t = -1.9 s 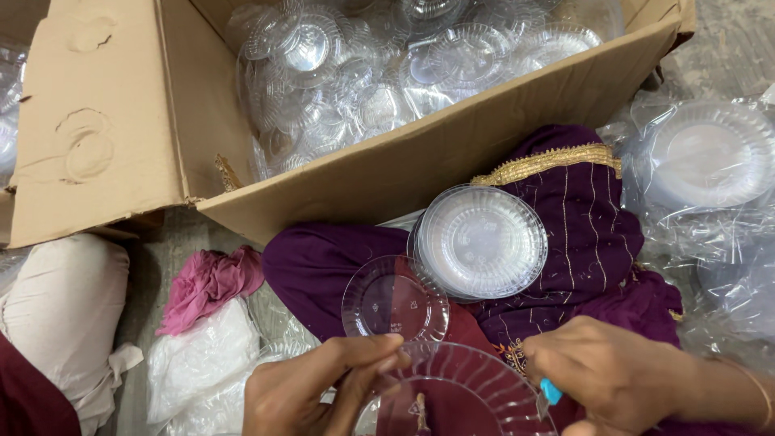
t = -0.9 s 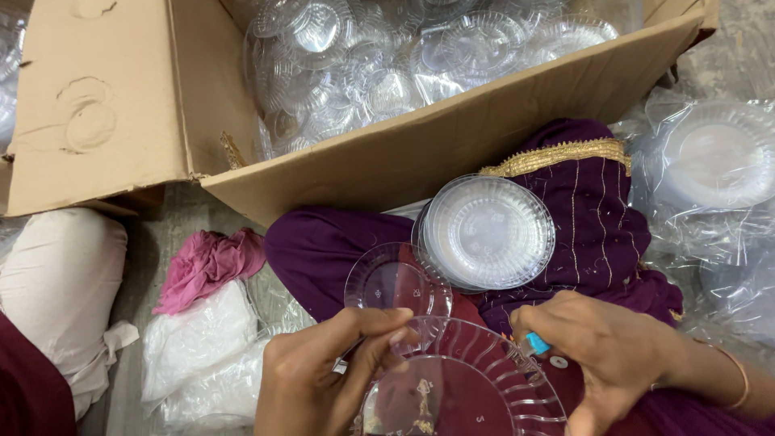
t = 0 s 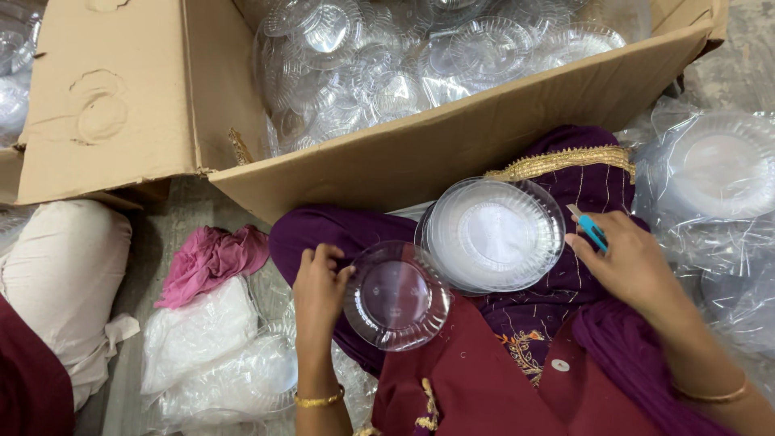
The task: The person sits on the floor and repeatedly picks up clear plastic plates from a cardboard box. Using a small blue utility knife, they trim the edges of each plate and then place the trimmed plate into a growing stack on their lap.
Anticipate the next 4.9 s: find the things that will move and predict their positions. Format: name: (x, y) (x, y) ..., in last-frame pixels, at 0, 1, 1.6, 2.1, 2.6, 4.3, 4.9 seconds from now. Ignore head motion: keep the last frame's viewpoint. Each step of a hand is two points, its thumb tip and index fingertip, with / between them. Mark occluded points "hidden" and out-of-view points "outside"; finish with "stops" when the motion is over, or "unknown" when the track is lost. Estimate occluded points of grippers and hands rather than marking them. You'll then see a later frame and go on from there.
small blue utility knife: (590, 228) (572, 229) (596, 228) (597, 226) (605, 227) (552, 223) (555, 208)
clear fluted plastic plate: (396, 296) (496, 245) (516, 204) (514, 196) (352, 308) hidden hidden
clear fluted plastic plate: hidden hidden hidden hidden hidden (336, 35) (456, 211)
clear fluted plastic plate: hidden hidden hidden hidden hidden (336, 30) (479, 221)
left hand: (352, 268)/(337, 255) (448, 223)/(439, 177) (468, 238)/(441, 204) (457, 229)/(438, 208) (307, 278)/(316, 260) (297, 47)/(296, 40) (395, 210)/(417, 200)
right hand: (570, 237)/(581, 215) (539, 220)/(528, 210) (576, 201)/(568, 191) (574, 201)/(566, 191) (579, 207)/(566, 203) (514, 227)/(516, 218) (515, 199)/(522, 185)

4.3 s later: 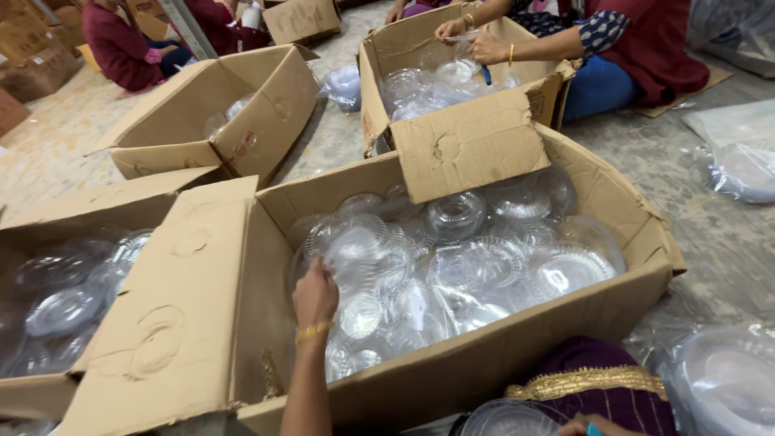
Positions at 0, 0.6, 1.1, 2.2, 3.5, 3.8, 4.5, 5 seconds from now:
small blue utility knife: (592, 429) (589, 421) outside (747, 429) (696, 432) outside outside outside
clear fluted plastic plate: (361, 254) (484, 424) (478, 416) (467, 435) (463, 430) outside outside outside
clear fluted plastic plate: (361, 251) outside outside (623, 389) (589, 398) (591, 387) outside outside
left hand: (329, 266)/(328, 259) (419, 425)/(440, 409) (414, 432)/(423, 408) (395, 430)/(386, 381) outside/(385, 403) outside/(316, 418) outside/(446, 411) outside
right hand: (550, 433)/(550, 419) (544, 411)/(547, 389) (575, 415)/(563, 403) (697, 385)/(689, 380) (660, 392)/(640, 363) (676, 395)/(648, 361) outside/(557, 410) outside

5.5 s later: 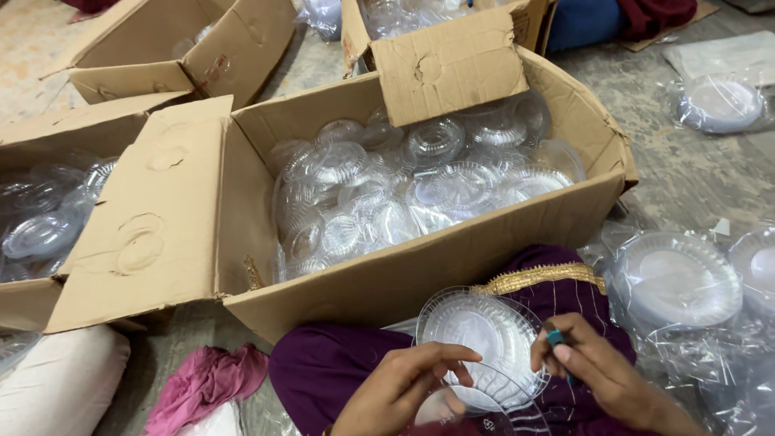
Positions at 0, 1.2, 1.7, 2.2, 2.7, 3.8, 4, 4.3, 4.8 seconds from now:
small blue utility knife: (559, 350) (577, 407) (608, 427) outside outside (620, 344) (612, 343) (600, 334) (582, 324)
clear fluted plastic plate: (472, 418) outside outside outside outside (504, 341) (504, 357) (495, 346) (471, 285)
left hand: (439, 378)/(474, 358) (533, 407)/(557, 415) (532, 412)/(558, 411) (511, 426)/(543, 414) (483, 424)/(523, 413) (390, 323)/(389, 289) (376, 303)/(383, 279) (394, 313)/(399, 283) (490, 323)/(467, 285)
right hand: (559, 351)/(544, 337) outside/(541, 375) outside/(578, 408) outside outside (593, 334)/(580, 333) (582, 337)/(576, 335) (571, 325)/(564, 323) (553, 316)/(545, 312)

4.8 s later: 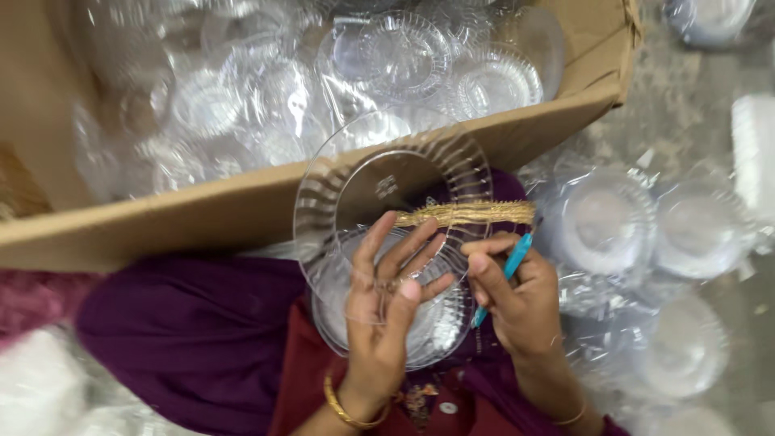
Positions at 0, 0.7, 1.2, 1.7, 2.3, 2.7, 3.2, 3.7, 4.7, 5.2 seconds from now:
small blue utility knife: (509, 269) (549, 254) (550, 256) (547, 247) (534, 253) (512, 254) (481, 269) (518, 210) stops
clear fluted plastic plate: (394, 212) (440, 217) (437, 207) (439, 199) (425, 195) (407, 194) (378, 211) (284, 101) hidden hidden
left hand: (413, 281)/(390, 217) (418, 271)/(435, 231) (418, 273)/(433, 227) (426, 266)/(437, 219) (424, 265)/(428, 215) (422, 259)/(414, 208) (378, 239)/(374, 199) (295, 111)/(294, 87) (309, 151)/(313, 119) (280, 78)/(294, 56)
right hand: (481, 256)/(471, 247) (515, 331)/(533, 255) (506, 275)/(535, 257) (510, 307)/(536, 241) (507, 303)/(521, 244) (492, 275)/(499, 236) (473, 281)/(462, 271) (504, 198)/(515, 213) (502, 191)/(510, 208) (506, 190)/(515, 204)

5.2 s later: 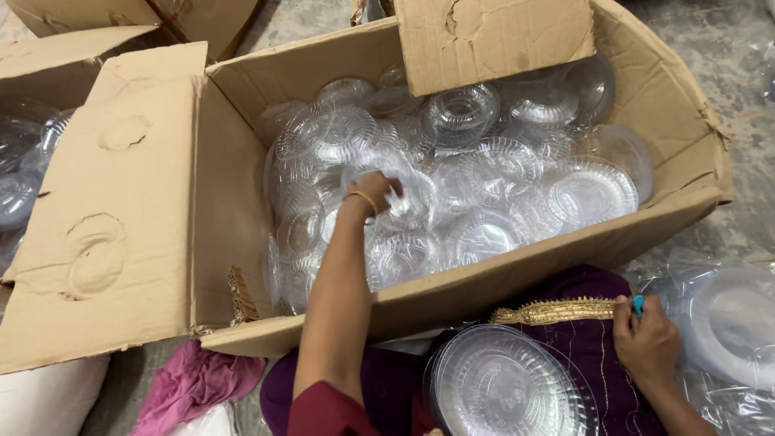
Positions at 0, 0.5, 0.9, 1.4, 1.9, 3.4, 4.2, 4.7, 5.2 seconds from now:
small blue utility knife: (637, 305) (639, 308) (635, 304) (604, 326) (537, 389) (644, 400) outside outside outside
pair of clear plastic plates: hidden (412, 191) (421, 171) (511, 336) (459, 421) (504, 409) outside outside outside
left hand: (395, 204)/(405, 187) (402, 184)/(368, 164) (406, 148)/(392, 140) (455, 313)/(444, 304) (378, 429)/(369, 429) (432, 417)/(429, 364) outside outside outside
right hand: (618, 289)/(632, 304) (619, 293)/(632, 307) (616, 290)/(630, 305) (567, 318)/(569, 299) (501, 389)/(510, 367) (595, 383)/(598, 366) outside outside outside

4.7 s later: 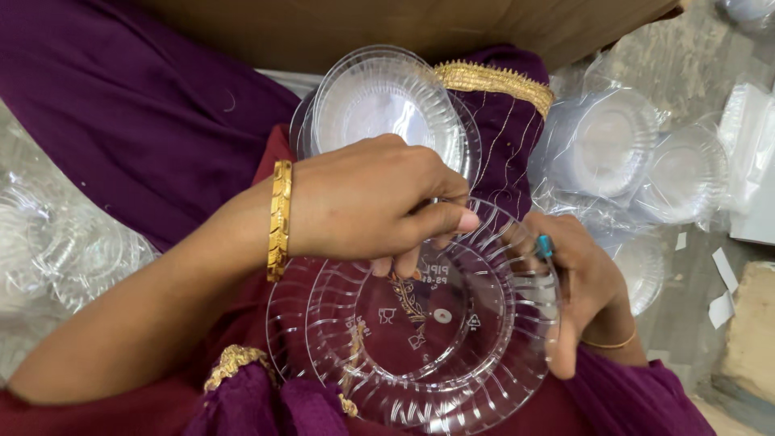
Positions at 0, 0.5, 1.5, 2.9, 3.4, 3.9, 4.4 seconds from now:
small blue utility knife: (544, 247) (537, 251) (502, 287) (467, 323) (516, 212) (541, 200) (516, 179)
pair of clear plastic plates: (418, 312) (410, 317) (370, 326) (328, 282) (385, 177) (406, 166) (397, 138)
left hand: (483, 221)/(434, 246) (456, 215)/(412, 248) (407, 216)/(382, 253) (295, 182)/(302, 209) (339, 95)/(339, 109) (316, 100)/(343, 84) unknown
right hand: (579, 370)/(517, 255) (576, 378)/(518, 256) (499, 347)/(486, 299) (451, 344)/(453, 299) (467, 197)/(463, 180) (491, 169)/(483, 167) (481, 170)/(491, 158)

